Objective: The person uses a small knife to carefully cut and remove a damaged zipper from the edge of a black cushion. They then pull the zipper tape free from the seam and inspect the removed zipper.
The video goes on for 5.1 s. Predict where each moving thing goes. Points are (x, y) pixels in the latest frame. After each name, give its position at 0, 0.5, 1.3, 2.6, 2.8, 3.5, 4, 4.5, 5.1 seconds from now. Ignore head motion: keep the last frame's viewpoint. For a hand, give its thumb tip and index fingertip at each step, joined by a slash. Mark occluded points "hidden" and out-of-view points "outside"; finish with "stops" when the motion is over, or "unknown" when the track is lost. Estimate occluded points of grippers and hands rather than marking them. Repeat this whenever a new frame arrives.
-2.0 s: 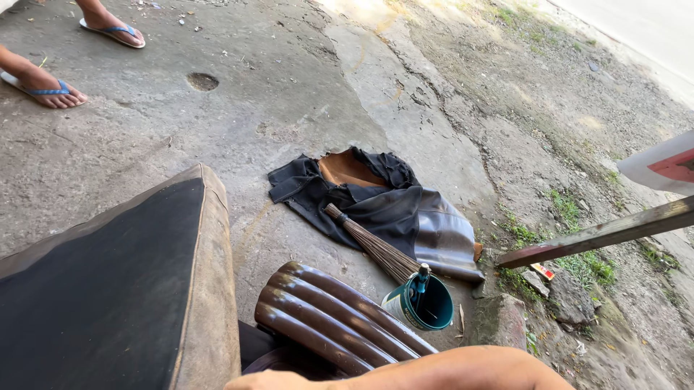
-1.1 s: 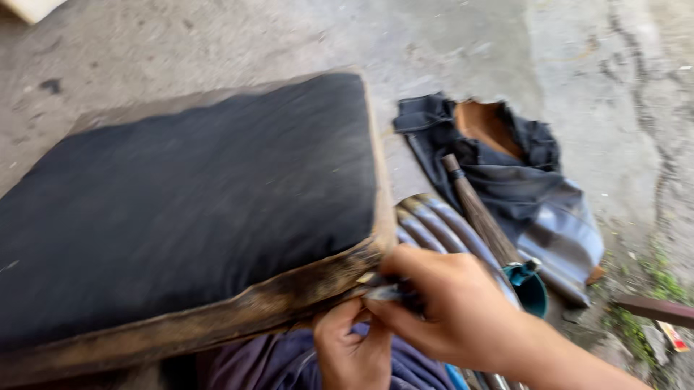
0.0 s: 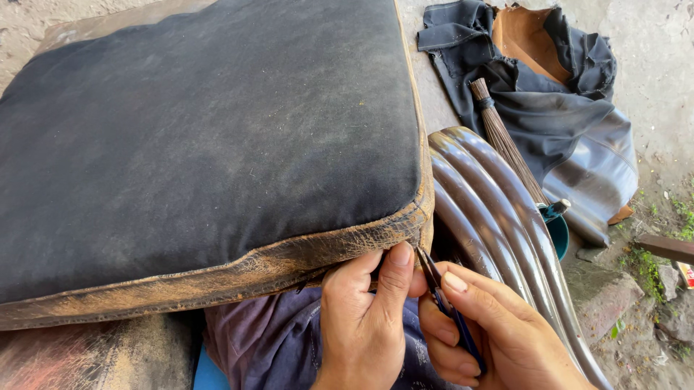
black cushion with worn brown leather edging: (211, 154) (218, 148) (219, 143) (218, 139) (217, 140) (227, 142) (226, 139) (233, 136) (246, 138)
blue-handled thread snips: (449, 309) (448, 311) (449, 302) (446, 299) (448, 300) (479, 261) (444, 252) (430, 257) (473, 285)
left hand: (407, 247)/(420, 258) (410, 249)/(422, 262) (408, 249)/(419, 255) (403, 245)/(414, 256) (403, 244)/(413, 256) (396, 234)/(401, 226) (397, 236)/(400, 226) (414, 252)/(407, 246) (418, 250)/(412, 244)
right hand: (456, 279)/(418, 293) (447, 269)/(417, 287) (434, 254)/(429, 284) (430, 249)/(429, 277) (429, 247)/(426, 273) (458, 259)/(444, 244) (460, 259)/(446, 264) (443, 265)/(441, 276) (440, 246)/(446, 277)

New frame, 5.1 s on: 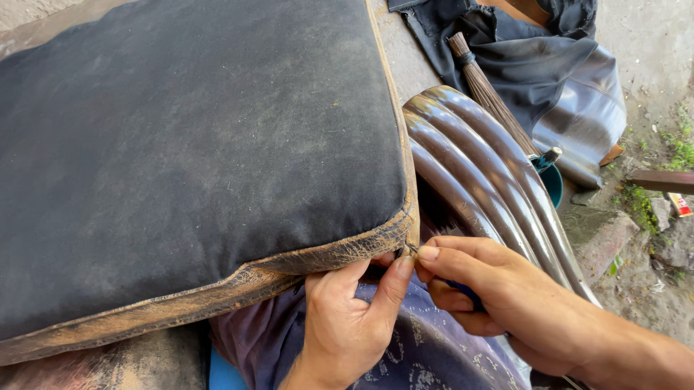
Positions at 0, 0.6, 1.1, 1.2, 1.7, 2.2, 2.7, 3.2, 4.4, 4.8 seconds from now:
black cushion with worn brown leather edging: (201, 165) (254, 128) (233, 143) (198, 160) (187, 159) (181, 164) (174, 168) (181, 164) (188, 173) (192, 168)
blue-handled thread snips: (459, 289) hidden hidden hidden (442, 289) (465, 252) (458, 240) (431, 271) (440, 298) (418, 279)
left hand: (401, 263)/(394, 256) (342, 273)/(333, 259) (383, 267)/(376, 261) (395, 262)/(388, 251) (377, 239)/(381, 241) (396, 262)/(388, 244) (393, 257)/(386, 243) (389, 257)/(388, 246) (386, 253)/(386, 252) (388, 253)/(389, 247)
right hand: (423, 252)/(432, 283) (371, 250)/(364, 285) (400, 252)/(385, 279) (414, 254)/(400, 284) (444, 254)/(411, 283) (416, 252)/(417, 226) (413, 244)/(416, 220) (405, 245)/(406, 221) (436, 267)/(412, 291) (422, 259)/(410, 293)

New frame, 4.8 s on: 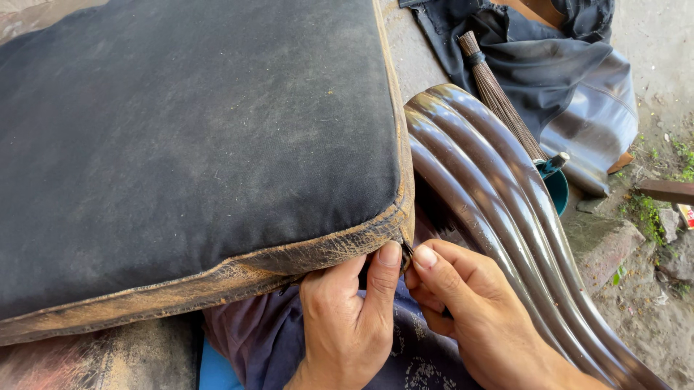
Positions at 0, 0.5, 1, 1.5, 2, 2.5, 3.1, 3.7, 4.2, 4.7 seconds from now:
black cushion with worn brown leather edging: (201, 154) (199, 151) (194, 150) (192, 152) (183, 158) (191, 152) (181, 151) (187, 158) (188, 153) (198, 142)
blue-handled thread snips: (423, 273) (413, 262) (431, 284) (430, 292) (436, 288) (423, 265) (429, 275) (435, 286) hidden hidden
left hand: (393, 245)/(394, 239) (388, 244)/(394, 241) (387, 247)/(391, 257) (402, 256)/(395, 248) (399, 256)/(400, 261) (402, 252)/(397, 244) (406, 242)/(401, 237) (388, 245)/(398, 258) (390, 246)/(395, 231) (388, 244)/(395, 234)
right hand: (427, 253)/(414, 287) (424, 254)/(412, 288) (428, 252)/(411, 287) (427, 257)/(415, 282) (435, 251)/(413, 286) (429, 249)/(415, 284) (426, 245)/(406, 272) (425, 247)/(410, 282) (414, 238)/(405, 280) (413, 242)/(412, 280)

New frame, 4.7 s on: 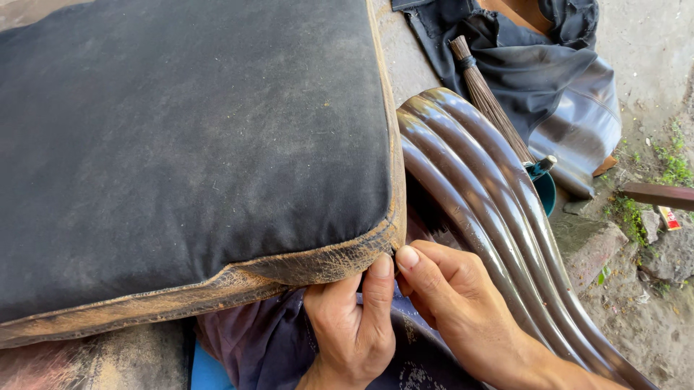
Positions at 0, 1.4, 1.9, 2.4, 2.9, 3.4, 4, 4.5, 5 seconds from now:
blue-handled thread snips: hidden (430, 261) (429, 289) (437, 295) (436, 293) (420, 268) (431, 295) (424, 289) (406, 267)
right hand: (407, 256)/(406, 293) (447, 266)/(414, 266) (444, 271)/(412, 288) (436, 266)/(409, 296) (421, 257)/(412, 289) (429, 267)/(412, 295) (426, 265)/(406, 297) (414, 251)/(413, 288) (415, 260)/(404, 297)

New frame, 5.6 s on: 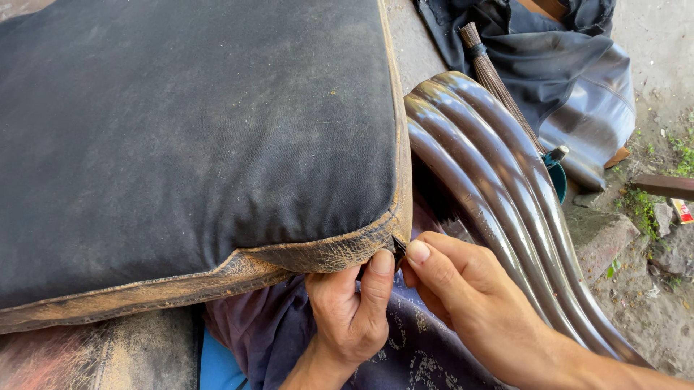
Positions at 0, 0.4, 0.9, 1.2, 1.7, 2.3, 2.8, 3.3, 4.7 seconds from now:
black cushion with worn brown leather edging: (198, 146) (200, 148) (190, 146) (192, 143) (188, 140) (190, 135) (190, 139) (185, 136) (181, 161)
blue-handled thread snips: (406, 250) (443, 242) (445, 250) (455, 250) (465, 239) (475, 252) (437, 253) (482, 253) (446, 314)
left hand: (385, 251)/(394, 248) (393, 258)/(392, 255) (410, 271)/(394, 249) (409, 272)/(400, 263) (435, 266)/(403, 245) (407, 256)/(399, 243) (404, 256)/(397, 245) (423, 250)/(405, 242) (403, 256)/(401, 253)
right hand: (419, 248)/(415, 286) (455, 246)/(437, 273) (416, 257)/(419, 237) (426, 252)/(426, 239) (436, 252)/(427, 260) (461, 268)/(458, 231) (449, 283)/(452, 243) (462, 269)/(463, 244) (447, 275)/(416, 303)

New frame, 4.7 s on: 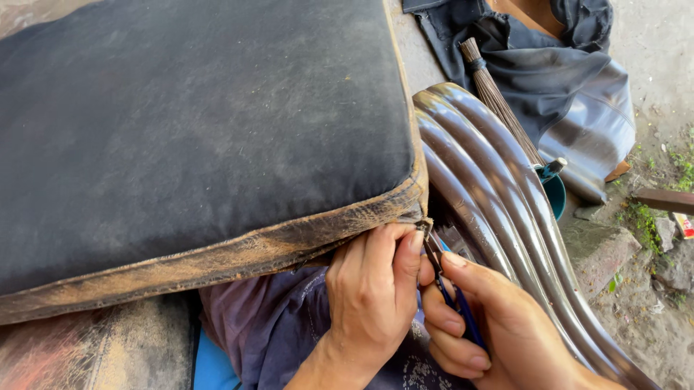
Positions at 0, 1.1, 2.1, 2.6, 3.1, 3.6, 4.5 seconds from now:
blue-handled thread snips: (454, 294) (460, 296) (456, 283) (461, 285) stops
left hand: (413, 236)/(411, 233) (413, 229)/(410, 221) (407, 253)/(399, 242) (405, 253)/(397, 242) (411, 257)/(407, 246) (404, 262)/(397, 253) (411, 270)/(404, 260)
right hand: (455, 257)/(425, 284) (464, 270)/(433, 287) (442, 248)/(424, 281) (451, 255)/(431, 289) (441, 250)/(429, 281) (442, 251)/(435, 288) (444, 257)/(430, 289)

